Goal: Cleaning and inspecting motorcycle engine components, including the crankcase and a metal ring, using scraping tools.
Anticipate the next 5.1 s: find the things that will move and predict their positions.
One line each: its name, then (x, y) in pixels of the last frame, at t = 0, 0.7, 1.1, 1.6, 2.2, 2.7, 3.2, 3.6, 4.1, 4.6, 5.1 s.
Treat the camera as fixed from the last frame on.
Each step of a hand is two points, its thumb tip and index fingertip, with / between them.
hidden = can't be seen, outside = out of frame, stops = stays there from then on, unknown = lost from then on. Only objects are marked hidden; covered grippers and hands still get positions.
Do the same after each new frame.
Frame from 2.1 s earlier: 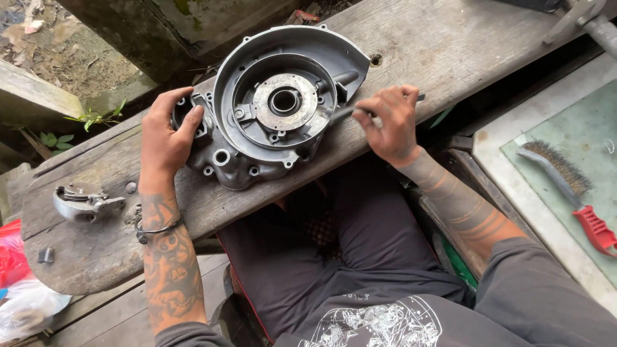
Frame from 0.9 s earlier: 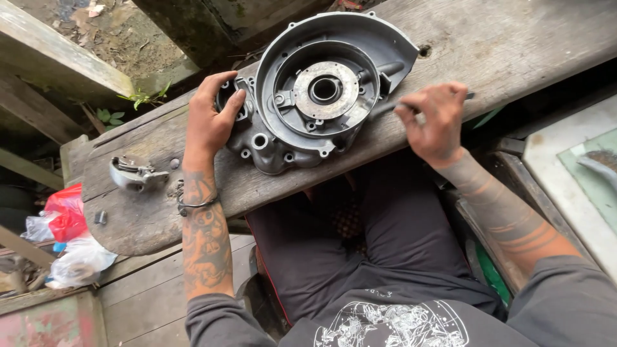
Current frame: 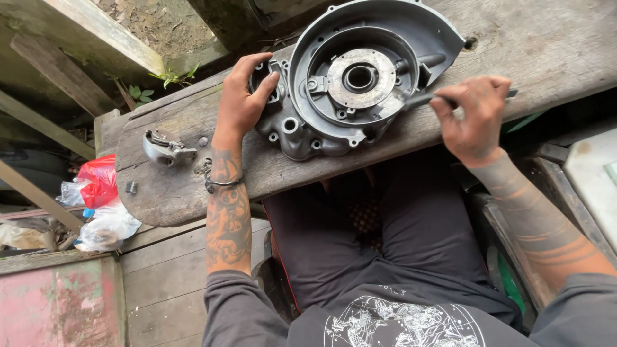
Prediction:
thin dark scraping tool: (451, 99) (458, 97) (449, 105) (452, 104) (449, 109) (448, 108) (455, 99) (448, 112) (453, 109) (454, 110) (449, 115)
right hand: (428, 99)/(437, 96) (428, 98)/(439, 96) (423, 105)/(432, 101) (424, 103)/(433, 101) (424, 106)/(435, 103) (422, 108)/(433, 104) (430, 97)/(438, 97) (429, 108)/(438, 106) stops

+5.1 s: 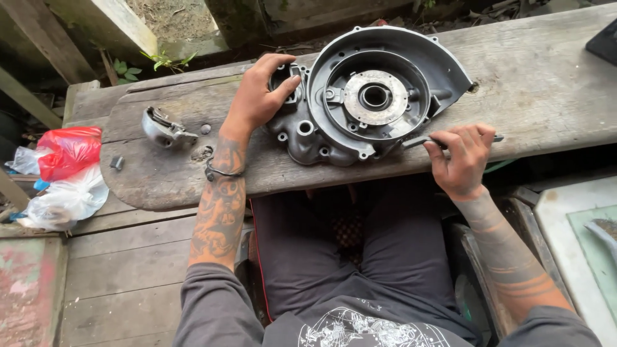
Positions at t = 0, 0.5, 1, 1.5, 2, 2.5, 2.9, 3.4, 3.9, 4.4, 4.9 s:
thin dark scraping tool: (444, 141) (527, 101) (571, 175) (466, 202) (452, 207) (458, 202) (464, 205) (457, 226) (420, 270) (415, 235) (391, 241)
flat metal ring plate: (375, 97) (375, 97) (375, 97) (370, 81) (368, 76) (367, 72) (353, 206) (371, 328) (379, 284) (362, 231) (380, 237)
left hand: (298, 79)/(293, 60) (294, 75)/(292, 54) (339, 89)/(336, 69) (368, 103)/(360, 88) (367, 99)/(365, 85) (375, 102)/(369, 84) (351, 224)/(360, 196) outside/(386, 336) (346, 285)/(378, 283) (319, 226)/(367, 203) (354, 232)/(385, 212)
right hand: (427, 135)/(436, 133) (528, 104)/(525, 101) (550, 176)/(568, 165) (454, 206)/(459, 199) (440, 209)/(445, 203) (442, 202)/(450, 198) (450, 209)/(457, 201) (444, 232)/(452, 228) (415, 272)/(417, 257) (410, 237)/(415, 231) (389, 241)/(395, 236)

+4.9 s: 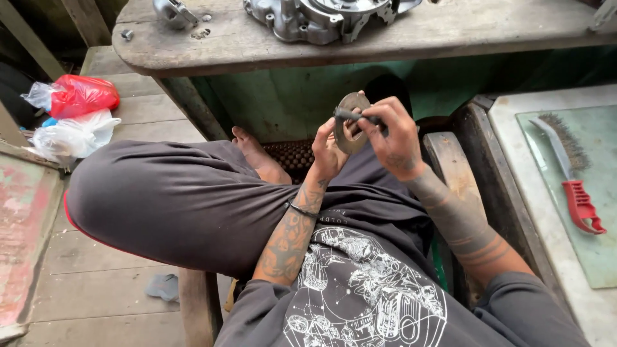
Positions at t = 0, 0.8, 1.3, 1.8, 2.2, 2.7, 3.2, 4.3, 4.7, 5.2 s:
thin dark scraping tool: (361, 117) (379, 110) (377, 112) (375, 117) (377, 110) (379, 108) (369, 117) (367, 116) (368, 115) (376, 105)
left hand: (330, 119)/(360, 104) (340, 124)/(359, 99) (340, 123)/(360, 98) (338, 123)/(360, 99) (338, 123)/(358, 99) (341, 124)/(359, 97) (339, 123)/(358, 95) (343, 126)/(357, 94) stops
right hand: (360, 116)/(365, 112) (372, 111)/(375, 108) (369, 114)/(371, 111) (368, 114)/(371, 110) (371, 111)/(373, 108) (372, 110)/(375, 107) (366, 114)/(368, 112) (363, 117)/(366, 113) (365, 116)/(367, 112) (373, 108)/(377, 103)

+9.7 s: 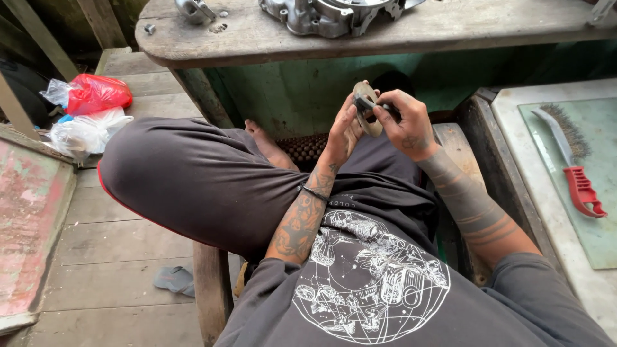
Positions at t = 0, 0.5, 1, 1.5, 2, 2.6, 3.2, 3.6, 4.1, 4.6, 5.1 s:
thin dark scraping tool: (377, 106) (386, 101) (386, 101) (378, 164) (374, 147) (369, 155) (375, 121) (378, 116) (385, 116) (378, 126) (383, 123)
flat metal ring plate: (368, 109) (373, 111) (373, 112) (356, 175) (357, 167) (353, 166) (365, 124) (365, 131) (368, 130) stops
left hand: (353, 106)/(365, 85) (361, 110)/(372, 85) (360, 112)/(372, 86) (329, 174)/(362, 142) (338, 171)/(357, 140) (333, 167)/(353, 135) (344, 125)/(365, 96) (348, 128)/(365, 102) (350, 127)/(367, 103) stops
right hand: (374, 106)/(376, 103) (387, 105)/(388, 100) (385, 107)/(387, 101) (372, 164)/(373, 156) (367, 148)/(370, 145) (365, 153)/(365, 149) (372, 121)/(375, 118) (373, 116)/(376, 113) (376, 119)/(379, 116) (373, 125)/(376, 120) (378, 122)/(379, 119)

